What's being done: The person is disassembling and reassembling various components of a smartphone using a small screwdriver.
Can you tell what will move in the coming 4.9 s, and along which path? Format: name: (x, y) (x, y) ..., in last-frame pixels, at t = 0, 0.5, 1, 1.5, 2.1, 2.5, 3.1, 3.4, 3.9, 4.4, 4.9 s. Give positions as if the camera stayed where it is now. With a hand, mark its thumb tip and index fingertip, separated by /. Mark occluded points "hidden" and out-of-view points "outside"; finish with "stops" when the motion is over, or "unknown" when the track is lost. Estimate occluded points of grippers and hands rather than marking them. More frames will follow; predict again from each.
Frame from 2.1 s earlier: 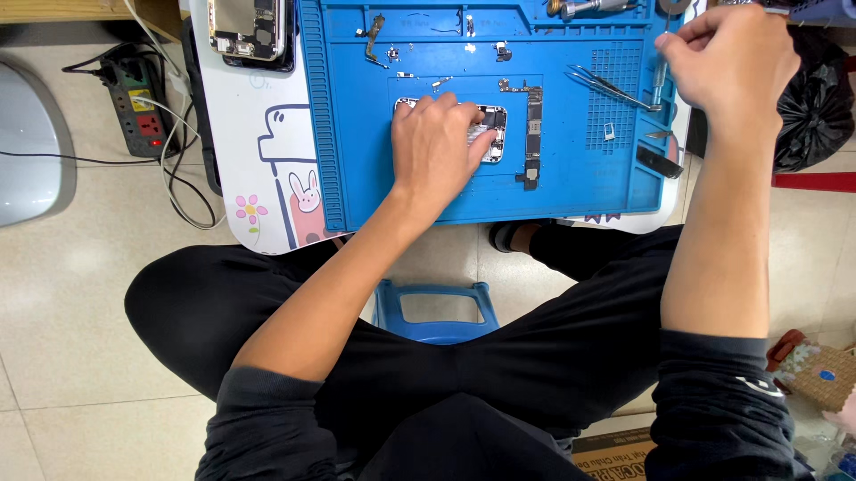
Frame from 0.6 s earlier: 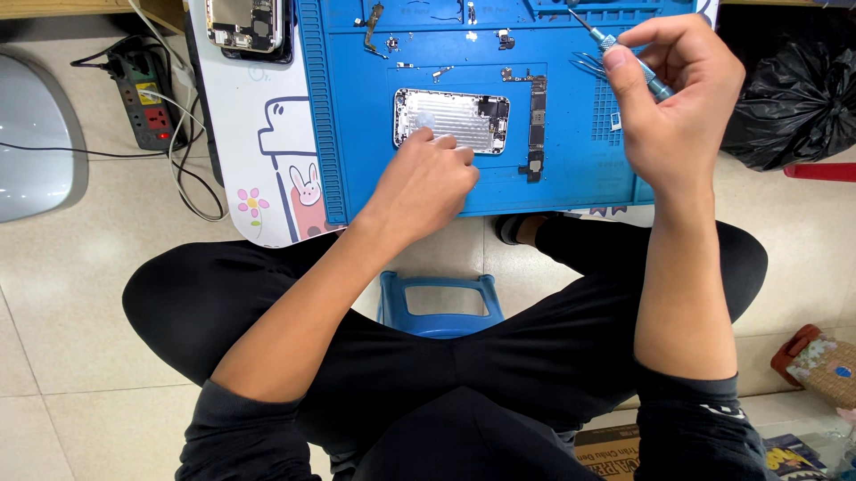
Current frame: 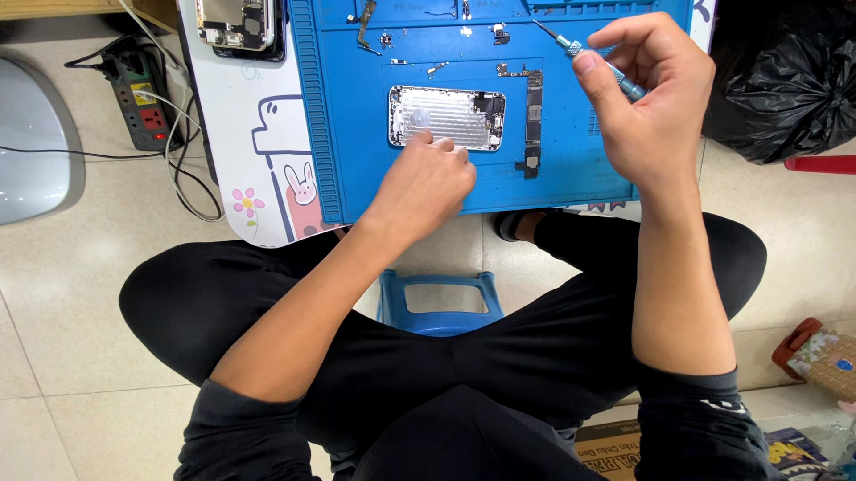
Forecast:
light blue metal precision screwdriver: (602, 67) (637, 41) (609, 95) (595, 107) (591, 111) (616, 94) (562, 89) (556, 85) (550, 85) (548, 86) (540, 88)
left hand: (452, 175)/(452, 182) (502, 149)/(500, 158) (491, 115)/(509, 121) (493, 117)/(511, 117) (492, 118)/(502, 119) (496, 135)/(496, 126) (492, 145)/(495, 117) stops
right hand: (582, 50)/(591, 46) (635, 38)/(627, 29) (618, 83)/(603, 80) (579, 97)/(576, 95) (571, 100)/(574, 96) (606, 80)/(602, 76) (544, 83)/(546, 91) (539, 82)/(540, 87) (533, 83)/(538, 86) (529, 82)/(535, 86) (511, 91)/(531, 66)

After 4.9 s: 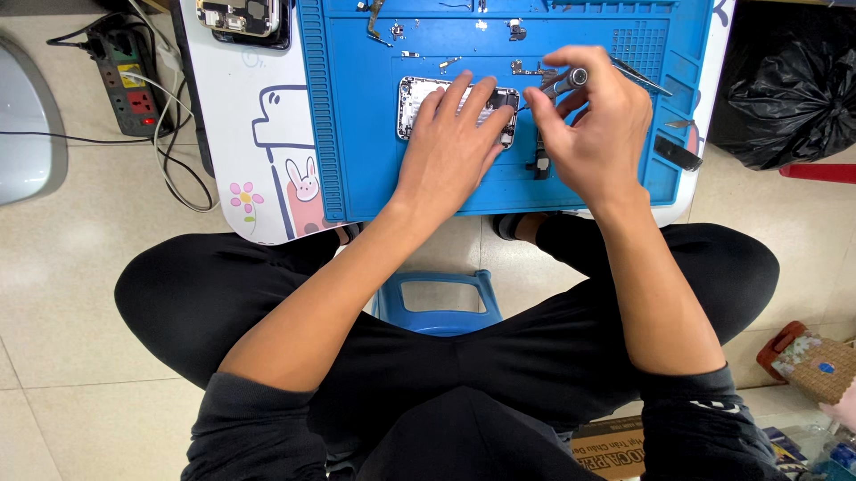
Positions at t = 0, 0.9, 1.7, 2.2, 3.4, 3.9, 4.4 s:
light blue metal precision screwdriver: (556, 87) (550, 100) (549, 96) (548, 98) (550, 99) (540, 101) (536, 102)
right hand: (526, 89)/(549, 64) (543, 103)/(547, 96) (528, 105)/(572, 100) (525, 103)/(576, 109) (537, 107)/(548, 77) (525, 110)/(539, 86) (523, 107)/(558, 105)

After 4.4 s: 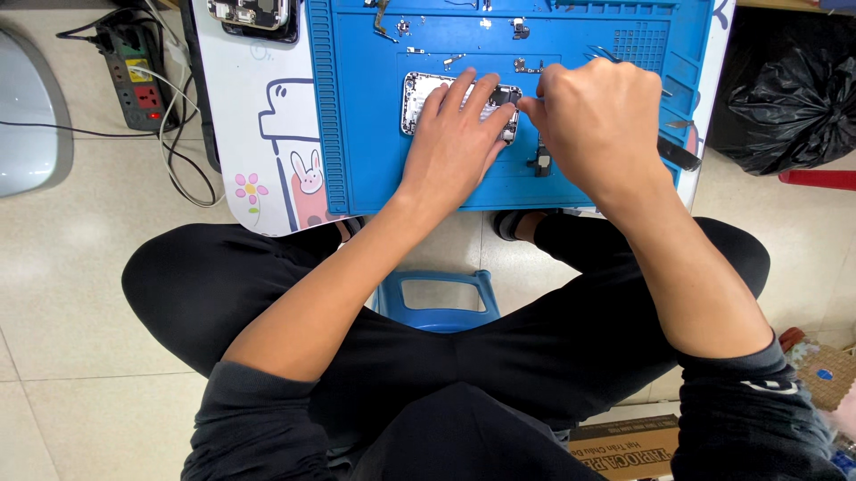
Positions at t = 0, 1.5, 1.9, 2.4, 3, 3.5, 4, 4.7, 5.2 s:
light blue metal precision screwdriver: (539, 99) (638, 86) (611, 90) (603, 92) (649, 68) (637, 111) (625, 117) stops
left hand: (500, 142)/(506, 109) (472, 156)/(464, 174) (464, 169)/(464, 179) (468, 169)/(467, 181) (525, 142)/(525, 151) (520, 106)/(533, 114) stops
right hand: (526, 103)/(561, 102) (652, 59)/(641, 78) (617, 64)/(612, 82) (601, 67)/(603, 81) (624, 67)/(631, 46) (615, 96)/(600, 92) (593, 99)/(586, 107) (594, 101)/(588, 103) (596, 96)/(591, 101)

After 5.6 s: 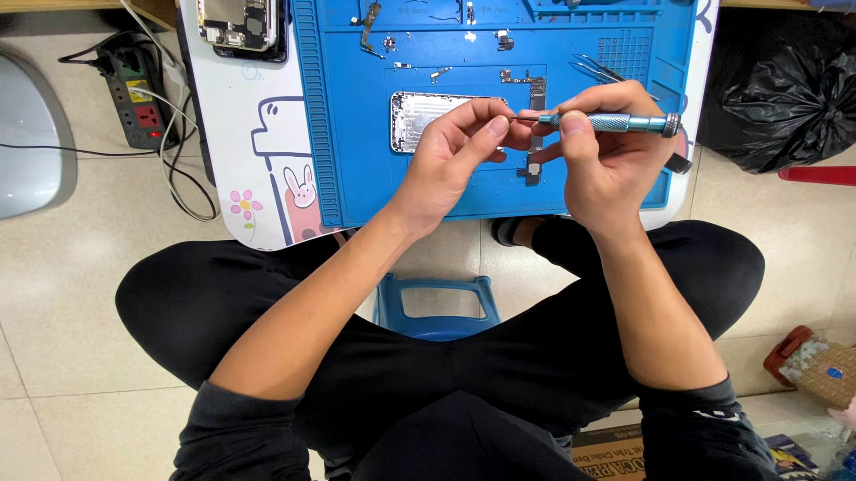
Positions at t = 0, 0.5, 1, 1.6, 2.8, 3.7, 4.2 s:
light blue metal precision screwdriver: (602, 122) (600, 123) (603, 123) (566, 123) (548, 120) (544, 122) (539, 124)
left hand: (504, 121)/(514, 118) (503, 120)/(513, 120) (491, 115)/(511, 106) (486, 158)/(491, 129) (484, 147)/(489, 132) stops
right hand: (571, 106)/(566, 111) (566, 107)/(563, 114) (573, 107)/(568, 112) (536, 117)/(541, 123) (521, 118)/(526, 126) stops

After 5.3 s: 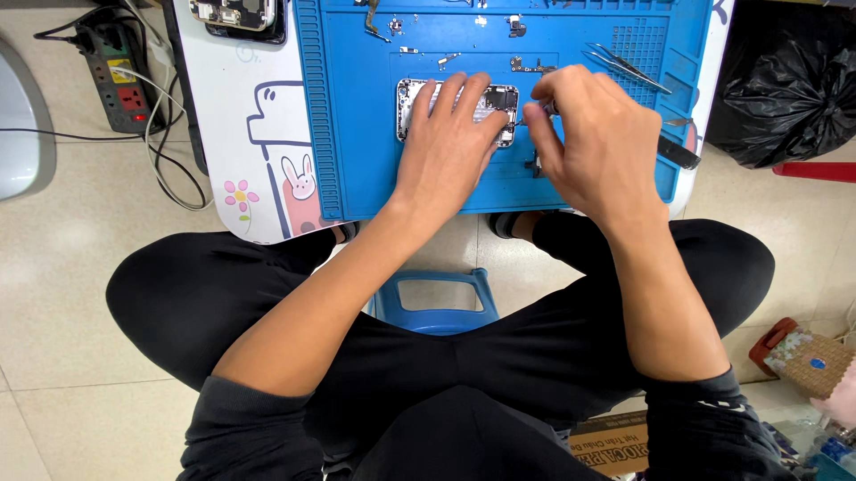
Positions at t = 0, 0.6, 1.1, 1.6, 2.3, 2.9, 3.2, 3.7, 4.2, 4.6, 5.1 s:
light blue metal precision screwdriver: (546, 108) (529, 119) (539, 116) (535, 118) (534, 121) stops
left hand: (492, 139)/(495, 124) (490, 134)/(496, 119) (489, 143)/(496, 122) (489, 141)/(494, 122) (490, 141)/(495, 121) (486, 145)/(497, 122) (490, 144)/(497, 119) (488, 145)/(497, 119) (490, 147)/(506, 109) (492, 145)/(507, 95) (495, 145)/(504, 105)
right hand: (537, 100)/(543, 99) (548, 107)/(530, 109) (532, 111)/(550, 115) (524, 122)/(568, 131) (526, 120)/(561, 129) (542, 124)/(546, 122) (519, 121)/(556, 130) (525, 125)/(545, 121) (550, 125)/(545, 115) (528, 121)/(543, 115) (530, 119)/(546, 117)

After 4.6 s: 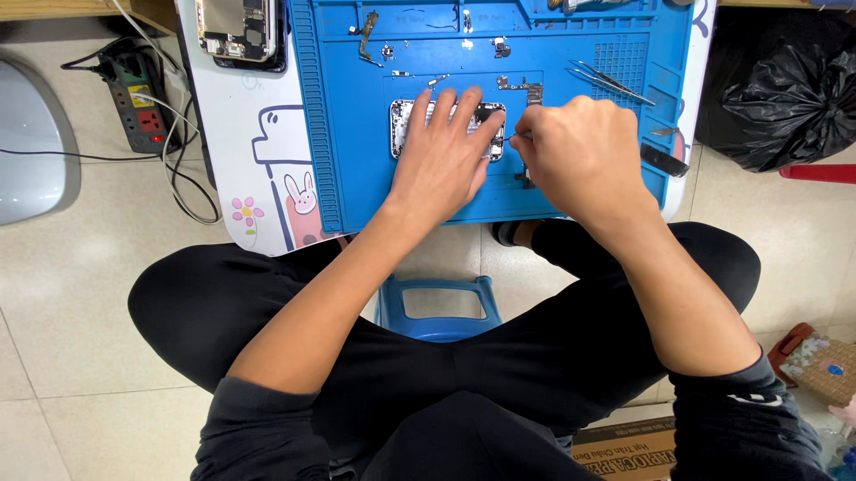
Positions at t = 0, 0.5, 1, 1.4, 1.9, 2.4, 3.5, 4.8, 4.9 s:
light blue metal precision screwdriver: (520, 136) (519, 137) (578, 122) (587, 113) (626, 80) (605, 84) (587, 94) stops
left hand: (485, 158)/(497, 111) (488, 158)/(494, 120) (487, 158)/(495, 119) (486, 159)/(493, 122) (488, 158)/(487, 128) (452, 171)/(457, 185) (466, 177)/(463, 178) (483, 111)/(504, 120) (486, 112)/(506, 119)
right hand: (517, 135)/(531, 129) (519, 133)/(534, 130) (550, 120)/(563, 111) (569, 107)/(583, 97) (636, 54)/(628, 73) (615, 57)/(603, 75) (589, 65)/(586, 86) (594, 70)/(558, 81) (596, 71)/(559, 82)

